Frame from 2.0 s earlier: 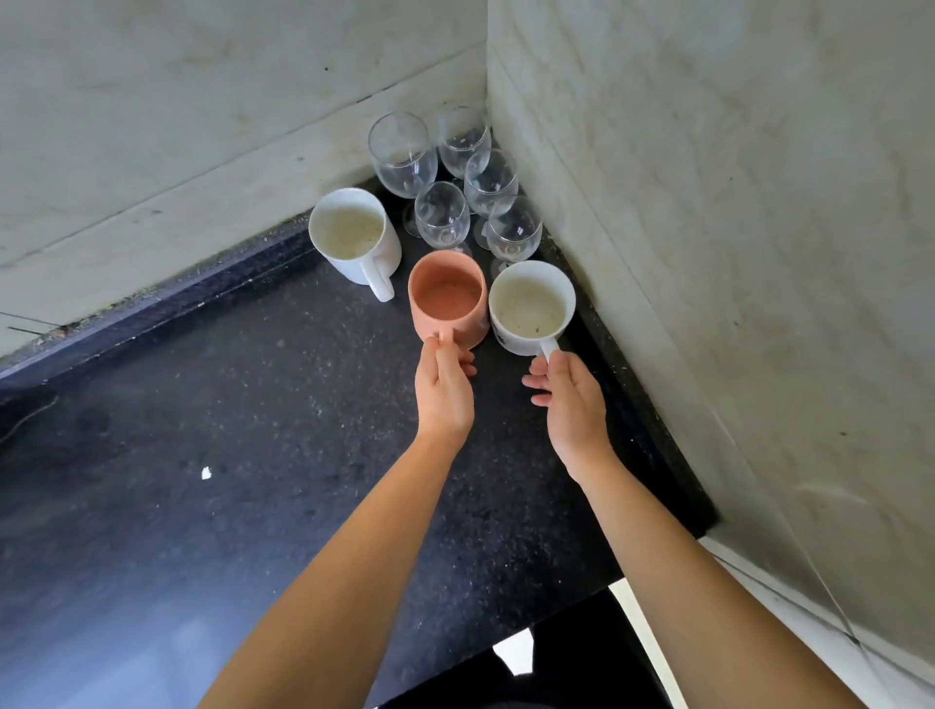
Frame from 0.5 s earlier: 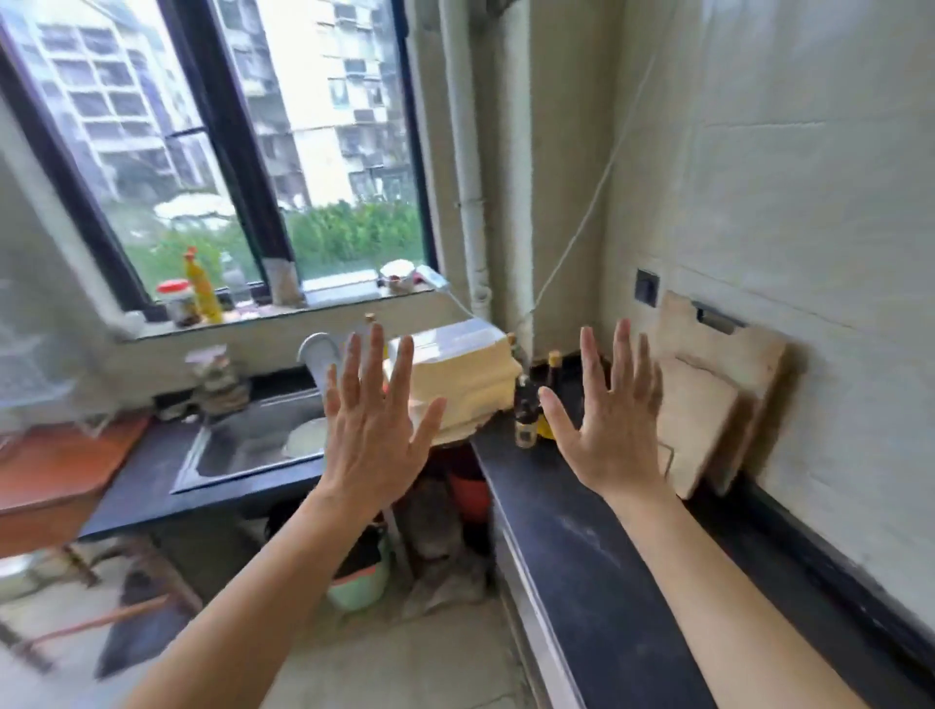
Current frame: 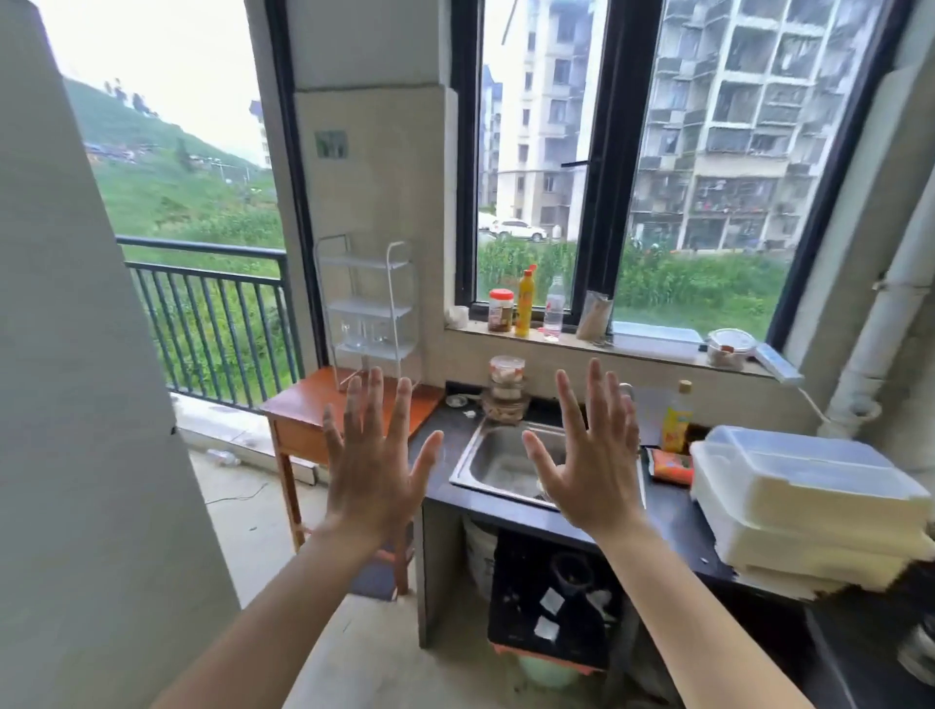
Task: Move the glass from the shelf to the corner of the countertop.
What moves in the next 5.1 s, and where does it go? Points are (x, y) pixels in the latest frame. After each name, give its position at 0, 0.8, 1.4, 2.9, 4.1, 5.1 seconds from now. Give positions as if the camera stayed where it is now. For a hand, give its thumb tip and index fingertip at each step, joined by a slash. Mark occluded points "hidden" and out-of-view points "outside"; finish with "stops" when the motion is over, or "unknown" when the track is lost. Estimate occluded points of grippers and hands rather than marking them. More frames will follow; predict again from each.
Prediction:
vertically ribbed glass mug: (352, 333) (352, 333) (352, 333) (341, 330) (417, 373) outside
grid-patterned glass mug: (383, 339) (383, 339) (383, 339) (380, 333) (440, 402) outside
left hand: (435, 433)/(403, 383) (348, 317)/(330, 300) (329, 325)/(318, 318) (337, 331)/(339, 342) (402, 380)/(393, 392) outside
right hand: (529, 436)/(565, 371) (388, 327)/(406, 303) (350, 337)/(367, 326) (373, 333)/(367, 338) (422, 409)/(410, 422) outside

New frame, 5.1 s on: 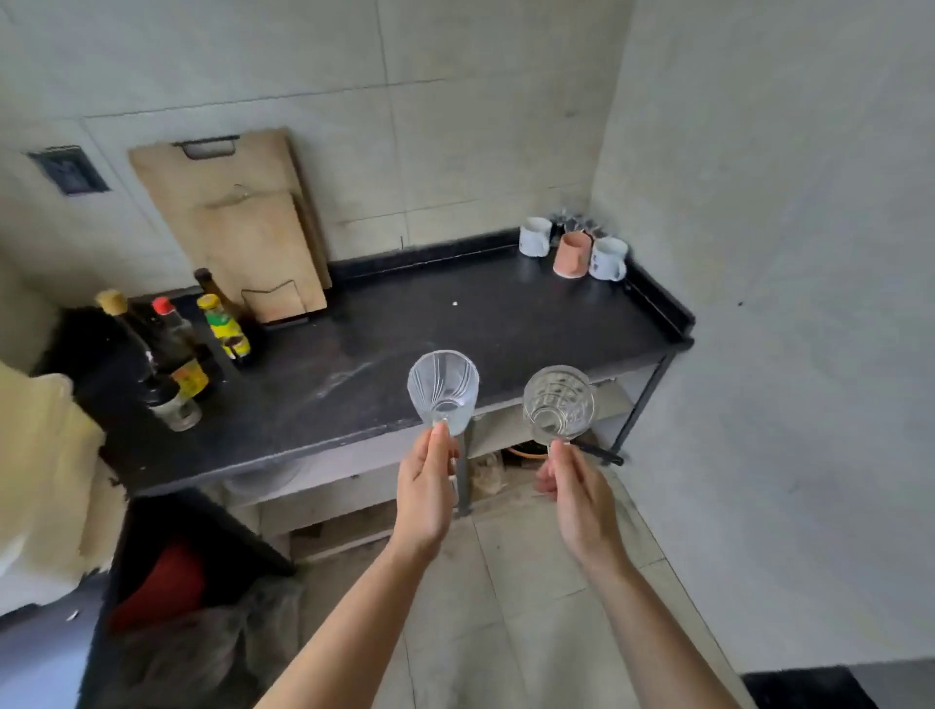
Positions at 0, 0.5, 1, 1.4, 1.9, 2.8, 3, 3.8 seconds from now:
vertically ribbed glass mug: (443, 390) (564, 272) (542, 242) (503, 231) (484, 235) (496, 213) (496, 213) hidden
grid-patterned glass mug: (558, 405) (648, 286) (604, 241) (547, 227) (515, 227) (526, 193) (526, 193) hidden
left hand: (440, 422)/(454, 460) (556, 291)/(560, 320) (537, 257)/(544, 280) (502, 244)/(510, 261) (485, 249)/(496, 259) (487, 195)/(469, 199) (470, 149)/(446, 141) (113, 519)/outside
right hand: (562, 441)/(541, 475) (634, 316)/(615, 337) (601, 264)/(592, 279) (549, 247)/(542, 254) (518, 244)/(513, 252) (528, 185)/(530, 187) (509, 144)/(509, 131) (160, 383)/(71, 300)

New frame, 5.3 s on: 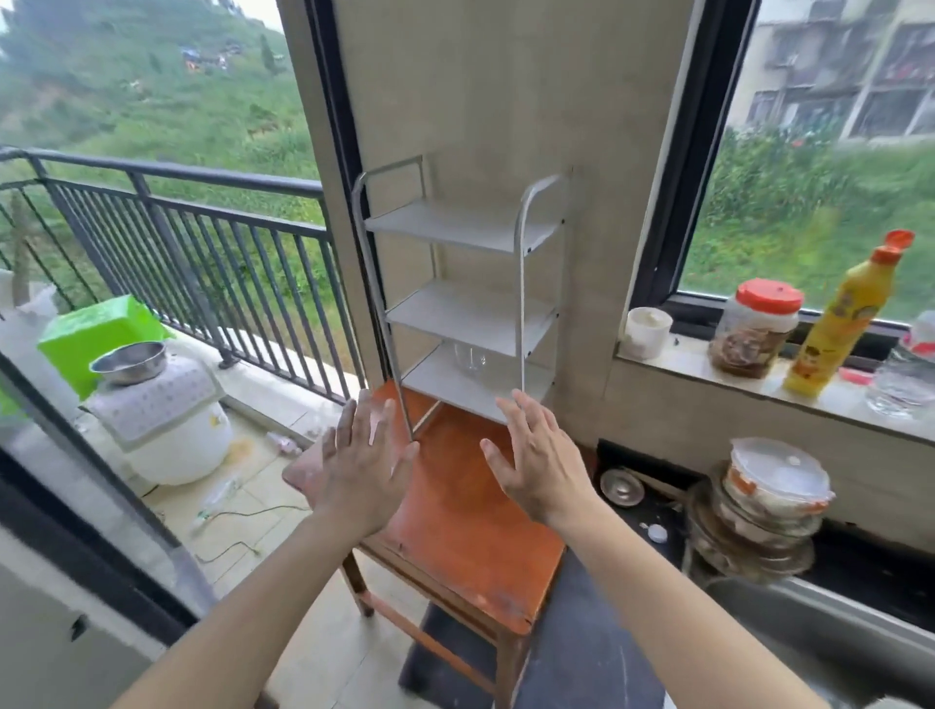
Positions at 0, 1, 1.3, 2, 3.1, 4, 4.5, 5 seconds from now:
smooth flared glass mug: (469, 352) (440, 346) (443, 353) (456, 418) hidden hidden hidden hidden
left hand: (411, 442)/(386, 397) (413, 425)/(424, 385) (414, 427)/(425, 384) (425, 426)/(427, 402) unknown
right hand: (485, 441)/(502, 400) (457, 351)/(462, 357) (465, 365)/(462, 380) (485, 453)/(468, 469) unknown

